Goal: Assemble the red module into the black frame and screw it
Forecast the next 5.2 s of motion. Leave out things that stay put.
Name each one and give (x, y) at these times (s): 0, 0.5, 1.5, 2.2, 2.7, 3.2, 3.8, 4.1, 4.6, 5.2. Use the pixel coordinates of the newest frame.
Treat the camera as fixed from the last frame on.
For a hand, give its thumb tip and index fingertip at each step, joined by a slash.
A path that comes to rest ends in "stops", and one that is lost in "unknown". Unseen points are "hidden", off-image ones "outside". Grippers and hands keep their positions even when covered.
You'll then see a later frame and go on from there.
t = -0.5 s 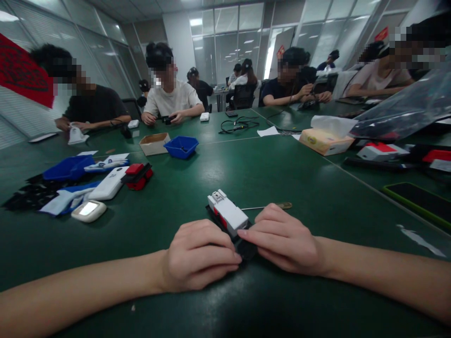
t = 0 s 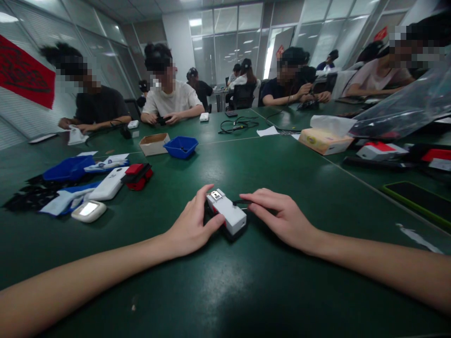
white and red module in black frame: (227, 213) (238, 233) (241, 252) (231, 243) (232, 223) (233, 223) (235, 226) (233, 228) (234, 229) (211, 197)
small black bracket: (241, 203) (242, 223) (248, 251) (248, 243) (240, 219) (238, 223) (238, 227) (236, 231) (235, 230) (214, 200)
amber-handled screwdriver: (274, 204) (274, 204) (274, 204) (274, 204) (274, 204) (274, 204) (274, 204) (274, 204) (274, 204) (263, 207)
left hand: (225, 217)/(214, 187) (233, 225)/(229, 201) (240, 235)/(243, 214) (234, 231)/(244, 219) (239, 235)/(234, 205) (245, 237)/(237, 207) (242, 232)/(239, 208) (241, 231)/(240, 209) (244, 233)/(242, 212) (223, 201)/(214, 187)
right hand: (251, 205)/(237, 199) (254, 223)/(234, 214) (264, 243)/(240, 234) (264, 236)/(244, 227) (254, 226)/(250, 225) (254, 231)/(246, 230) (254, 236)/(243, 235) (252, 236)/(246, 232) (252, 234)/(246, 232) (262, 210)/(260, 203)

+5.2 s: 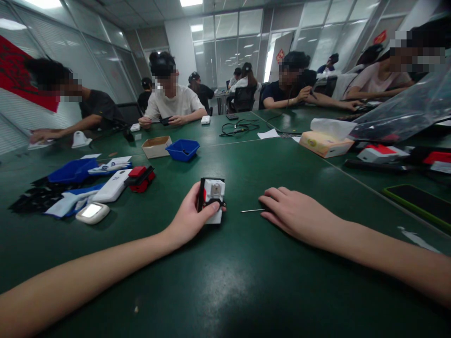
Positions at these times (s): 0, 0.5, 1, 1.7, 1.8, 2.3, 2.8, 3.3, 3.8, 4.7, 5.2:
small black bracket: (215, 203) (211, 198) (214, 201) (216, 208) (216, 206) (215, 203) (216, 203) (216, 203) (218, 212) (218, 207) (219, 210)
amber-handled screwdriver: (264, 209) (263, 249) (251, 223) (254, 248) (252, 238) (245, 232) (244, 233) (247, 228) (247, 247) stops
left hand: (224, 203)/(216, 190) (219, 197)/(213, 189) (224, 201)/(215, 190) (222, 208)/(214, 185) (223, 208)/(214, 185) (222, 204)/(214, 184) (222, 205)/(214, 184) (222, 206)/(214, 184) (221, 212)/(214, 182) stops
right hand: (263, 213)/(260, 205) (265, 235)/(252, 224) (259, 229)/(252, 228) (301, 277)/(266, 262) (297, 269)/(263, 252) (286, 264)/(253, 246) (285, 267)/(253, 249) (262, 245)/(258, 231) (243, 255)/(257, 280) (250, 272)/(246, 256) (250, 273)/(245, 267)

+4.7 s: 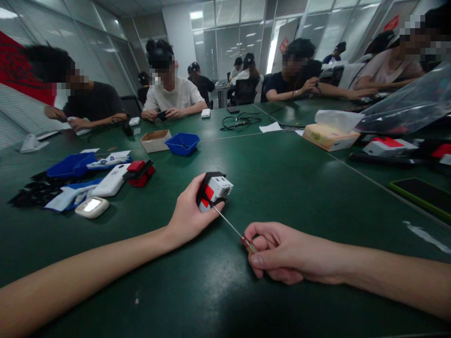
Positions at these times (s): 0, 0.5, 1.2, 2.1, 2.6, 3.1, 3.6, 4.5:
white and red module in black frame: (214, 192) (216, 193) (216, 193) (220, 199) stops
small black bracket: (218, 201) (219, 204) (220, 204) (223, 211) stops
amber-handled screwdriver: (244, 239) (245, 243) (245, 243) (251, 252) (250, 249) (249, 252) (248, 253) (249, 249)
left hand: (222, 204)/(212, 177) (224, 206)/(214, 177) (224, 207)/(214, 177) (225, 214)/(219, 181) stops
right hand: (250, 267)/(246, 250) (250, 267)/(245, 261) (248, 256)/(248, 261) (251, 265)/(258, 275) (254, 275)/(254, 267) (257, 278)/(248, 271) (251, 265)/(243, 278) (252, 264)/(252, 268)

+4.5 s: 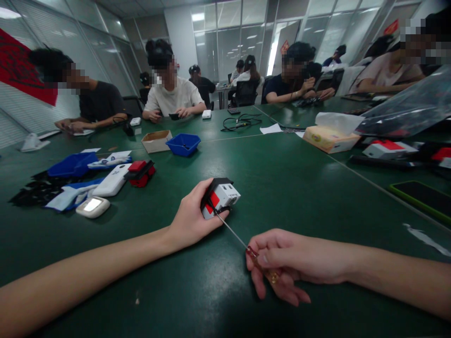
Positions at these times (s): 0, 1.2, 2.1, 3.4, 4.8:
white and red module in black frame: (220, 198) (221, 199) (221, 198) (212, 190) (212, 190)
small black bracket: (223, 209) (223, 211) (223, 210) (216, 198) (216, 198)
amber-handled screwdriver: (249, 250) (249, 254) (249, 252) (251, 238) (252, 237)
left hand: (225, 212)/(217, 181) (227, 215)/(219, 184) (227, 213)/(220, 182) (221, 201)/(212, 175) (221, 201)/(211, 176)
right hand: (253, 265)/(253, 270) (252, 264)/(249, 270) (249, 260)/(239, 264) (250, 246)/(247, 255) (254, 251)/(252, 248)

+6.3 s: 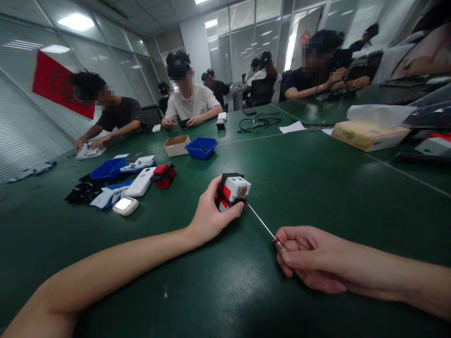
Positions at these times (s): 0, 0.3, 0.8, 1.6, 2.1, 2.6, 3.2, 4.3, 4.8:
right hand: (276, 256)/(278, 256) (276, 248)/(270, 261) (275, 245)/(267, 260) (277, 252)/(277, 256) (277, 250)/(273, 263) (276, 247)/(277, 261) (275, 246)/(278, 263) (274, 250)/(270, 263) (277, 246)/(281, 253)

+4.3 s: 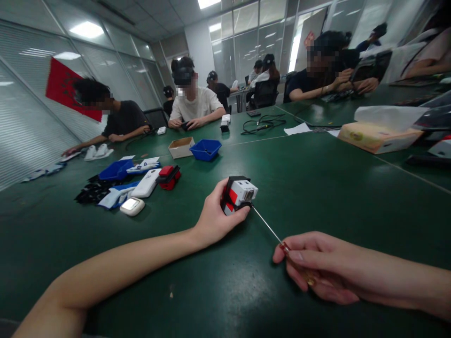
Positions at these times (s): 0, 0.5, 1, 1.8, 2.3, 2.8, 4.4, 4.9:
white and red module in black frame: (239, 194) (239, 194) (241, 195) (208, 167) (184, 152) hidden (186, 154) (186, 154)
amber-handled screwdriver: (283, 246) (284, 245) (286, 245) (278, 233) (280, 236) (280, 235) (279, 199) (275, 232)
black rectangular frame: (169, 175) (169, 175) (169, 175) hidden hidden hidden (178, 146) (251, 203)
left hand: (250, 209)/(239, 181) (248, 207)/(238, 180) (250, 209)/(240, 183) (207, 178)/(207, 158) (184, 157)/(180, 151) (189, 159)/(185, 154) (185, 151)/(179, 141) (244, 187)/(247, 181)
right hand: (281, 253)/(277, 266) (283, 249)/(288, 257) (284, 250)/(284, 262) (277, 236)/(274, 247) (276, 241)/(275, 249) (276, 240)/(276, 249) (279, 206)/(277, 209) (276, 235)/(256, 211)

